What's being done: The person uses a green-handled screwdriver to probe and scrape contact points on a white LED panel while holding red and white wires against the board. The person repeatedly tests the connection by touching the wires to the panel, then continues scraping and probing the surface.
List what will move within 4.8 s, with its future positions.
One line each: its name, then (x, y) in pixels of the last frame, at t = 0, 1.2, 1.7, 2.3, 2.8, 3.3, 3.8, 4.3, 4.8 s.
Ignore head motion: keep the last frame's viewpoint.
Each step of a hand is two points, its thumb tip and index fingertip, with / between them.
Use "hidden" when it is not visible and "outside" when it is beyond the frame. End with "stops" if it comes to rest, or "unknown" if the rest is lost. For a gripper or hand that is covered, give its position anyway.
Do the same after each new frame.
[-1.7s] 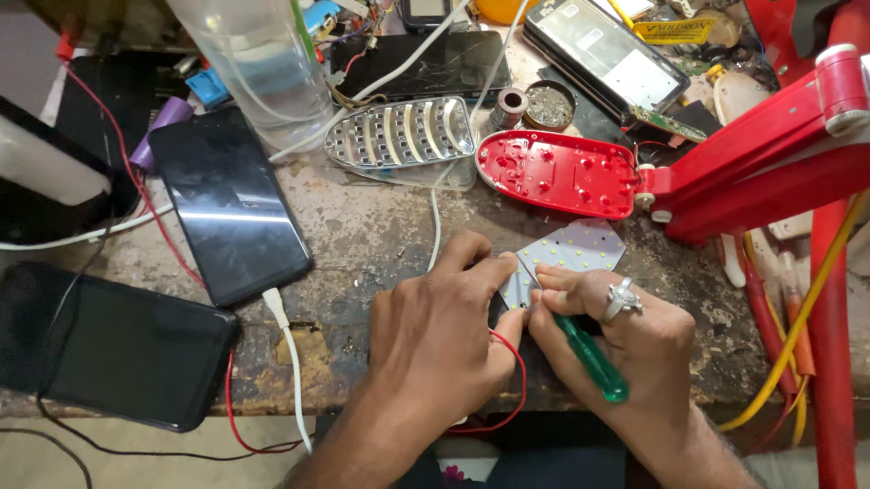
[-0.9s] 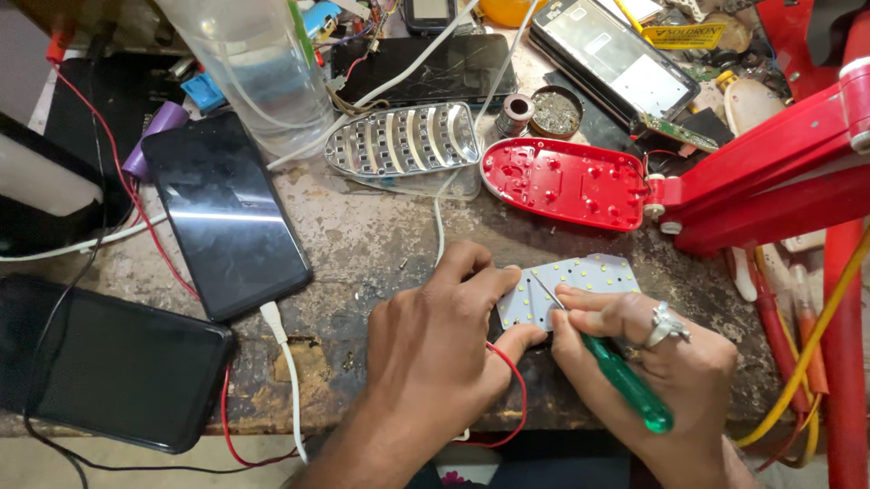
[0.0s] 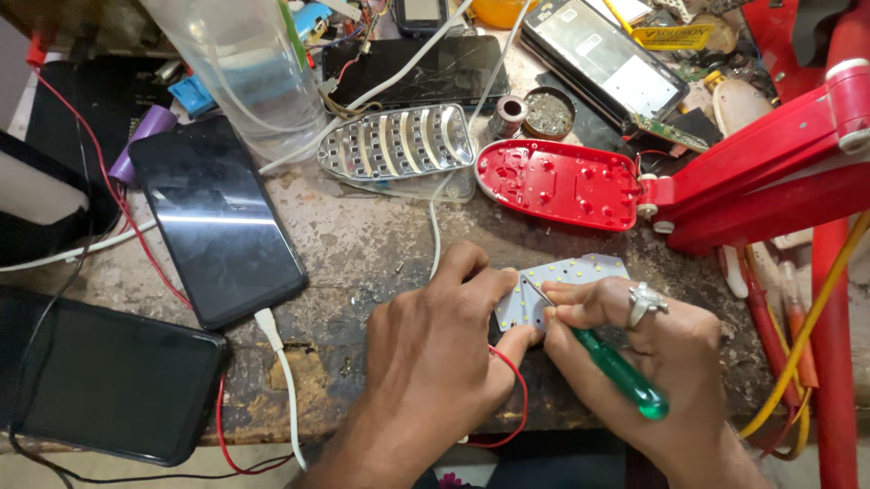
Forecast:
right hand: (551, 326)/(568, 320) (543, 316)/(563, 315) (550, 317)/(568, 317) (542, 312)/(557, 314) (542, 313)/(571, 324) (550, 298)/(570, 314) (542, 303)/(562, 316) stops

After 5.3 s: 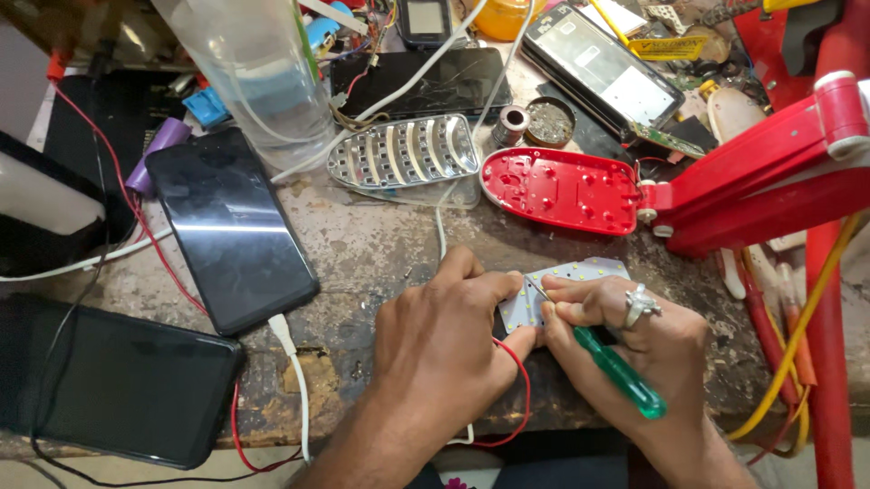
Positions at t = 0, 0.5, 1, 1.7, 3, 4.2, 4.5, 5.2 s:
green-handled screwdriver: (598, 352) (610, 350) (597, 355) (600, 350) (602, 354) (603, 353) (594, 346) (579, 372)
right hand: (547, 310)/(574, 322) (558, 304)/(575, 313) (546, 306)/(567, 313) (549, 305)/(570, 315) (552, 304)/(568, 311) (551, 306)/(576, 315) (548, 305)/(571, 310) (543, 331)/(537, 310)

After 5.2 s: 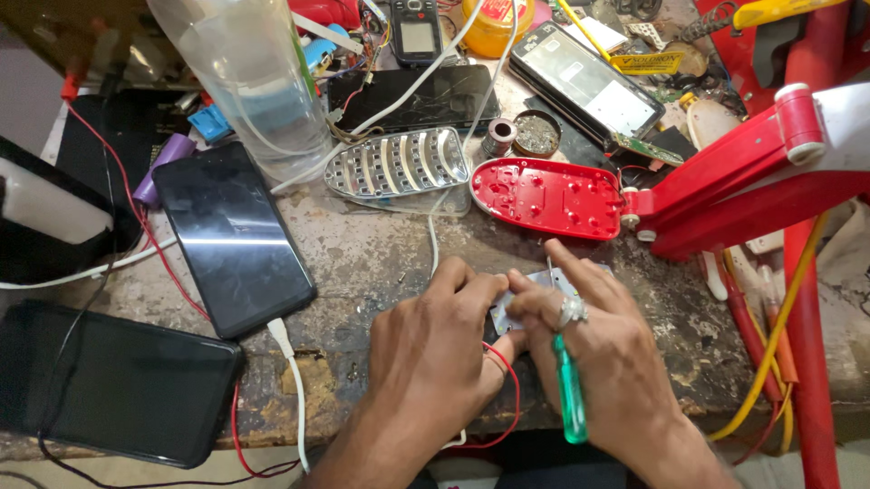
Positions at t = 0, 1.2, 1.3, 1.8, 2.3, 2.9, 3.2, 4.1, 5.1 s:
green-handled screwdriver: (564, 367) (627, 364) (620, 359) (606, 356) (583, 343) (624, 351) (614, 357) stops
white LED panel: (549, 295) (567, 295) (567, 294) (564, 290) (568, 301) stops
left hand: (522, 343)/(507, 284) (539, 340)/(512, 279) (539, 339)/(512, 278) (539, 339)/(513, 269) (544, 344)/(521, 284) (543, 348)/(520, 277) (542, 346)/(518, 278) (546, 343)/(519, 277) (543, 350)/(514, 283)
right hand: (530, 328)/(523, 307) (580, 336)/(601, 328) (575, 331)/(607, 326) (567, 334)/(597, 334) (554, 328)/(570, 322) (582, 321)/(606, 326) (573, 325)/(603, 336) (573, 328)/(601, 336) (575, 324)/(594, 332)

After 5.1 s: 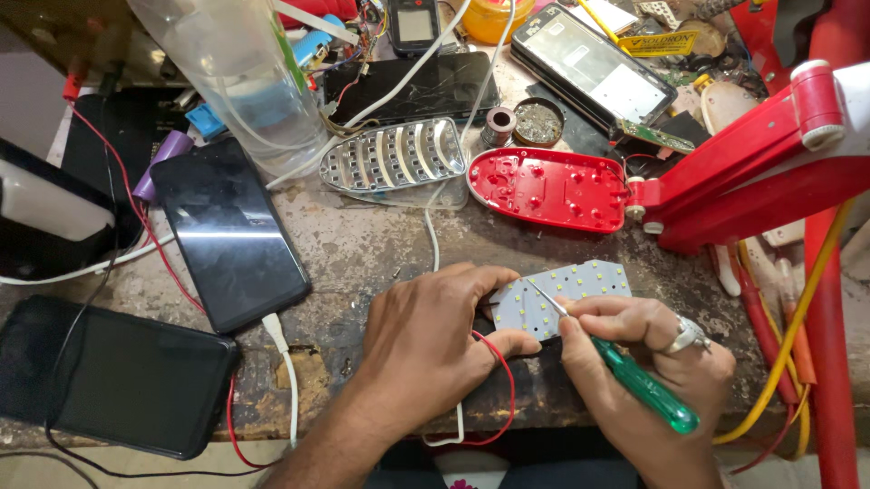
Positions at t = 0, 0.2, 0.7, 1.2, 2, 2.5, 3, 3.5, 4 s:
green-handled screwdriver: (610, 357) (607, 358) (591, 354) (723, 337) (676, 301) (689, 295) (695, 310) (606, 347) (593, 344)
red wire: (511, 383) (512, 382) (512, 381) (480, 360) (478, 333) (480, 327) (512, 337) (502, 368) (507, 369)
left hand: (534, 349)/(506, 279) (534, 348)/(507, 277) (533, 344)/(502, 278) (507, 276)/(516, 279) (500, 248)/(512, 276) (504, 252)/(511, 279) (513, 260)/(503, 264) (527, 350)/(501, 278) (532, 334)/(505, 269)
right hand: (569, 321)/(588, 330) (564, 322)/(590, 333) (546, 320)/(568, 318) (661, 301)/(673, 300) (593, 301)/(624, 295) (610, 299)/(642, 293) (648, 295)/(670, 255) (586, 341)/(607, 322) (567, 327)/(588, 319)

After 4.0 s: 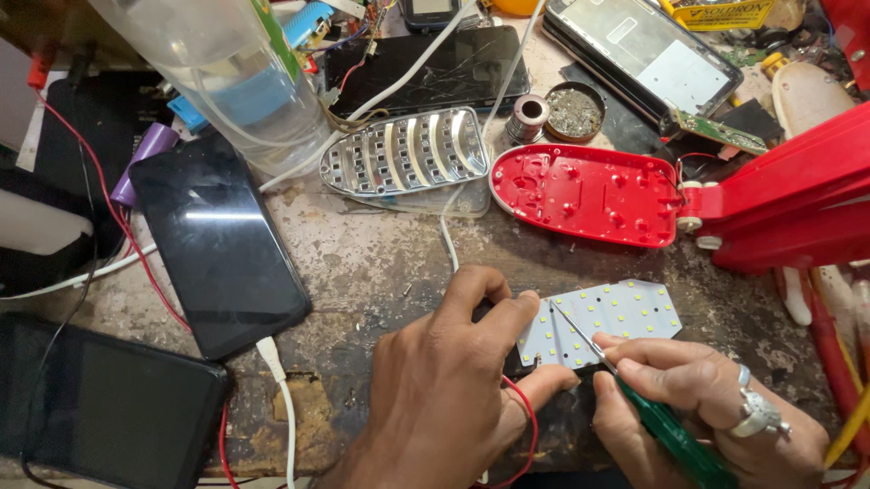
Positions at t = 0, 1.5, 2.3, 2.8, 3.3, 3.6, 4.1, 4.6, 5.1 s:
green-handled screwdriver: (639, 401) (624, 420) (643, 421) (617, 416) (645, 410) (637, 395) (648, 406) (629, 423) (638, 416)
white LED panel: (598, 323) (613, 343) (608, 338) stops
red wire: (534, 425) (538, 461) (534, 453) stops
left hand: (566, 384)/(533, 303) (561, 393)/(550, 352) (557, 393)/(544, 349) (552, 383)/(544, 351) (555, 392)/(541, 346) (557, 389)/(546, 349) (558, 392)/(544, 343) stops
right hand: (606, 373)/(635, 372) (583, 388)/(603, 384) (599, 381)/(621, 387) (578, 384)/(600, 383) (597, 379)/(628, 382) (596, 374)/(613, 372) (605, 375)/(629, 376) (594, 382)/(611, 380) (601, 375)/(616, 360)

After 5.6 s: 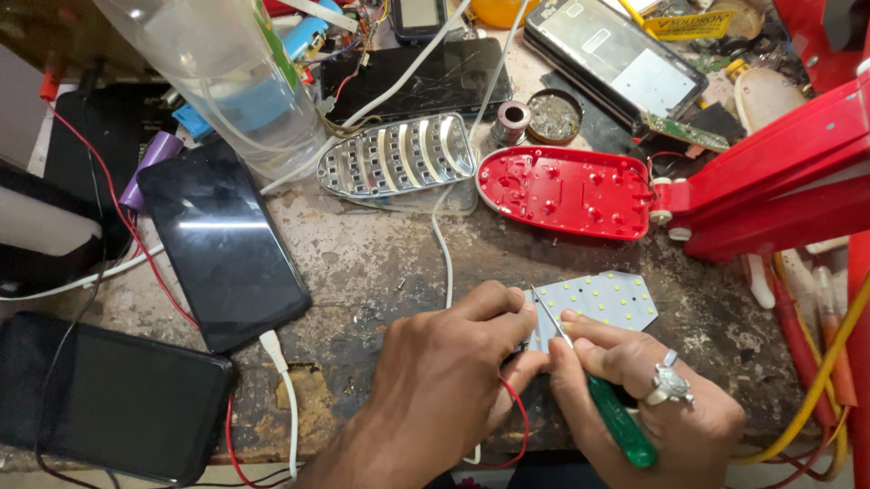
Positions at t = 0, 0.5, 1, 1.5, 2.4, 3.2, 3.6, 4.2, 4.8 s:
green-handled screwdriver: (595, 384) (618, 389) (619, 382) (611, 386) (670, 373) (677, 342) (675, 341) (676, 351) (679, 348)
white LED panel: (590, 308) (590, 309) (590, 309) (587, 309) (598, 312) (584, 331) (580, 338) stops
red wire: (525, 420) (525, 420) (523, 417) (523, 420) (532, 438) (520, 430) stops
left hand: (542, 363)/(531, 327) (545, 364)/(530, 325) (545, 364)/(530, 323) (543, 366)/(529, 327) (554, 368)/(531, 341) (526, 364)/(528, 331) (517, 364)/(532, 337) (545, 371)/(527, 315) (533, 370)/(535, 340)
right hand: (560, 350)/(583, 352) (585, 346)/(598, 348) (580, 336)/(598, 345) (578, 344)/(589, 350) (625, 350)/(642, 335) (622, 317)/(642, 315) (616, 315)/(634, 322) (612, 327)/(634, 323) (620, 319)/(636, 329)

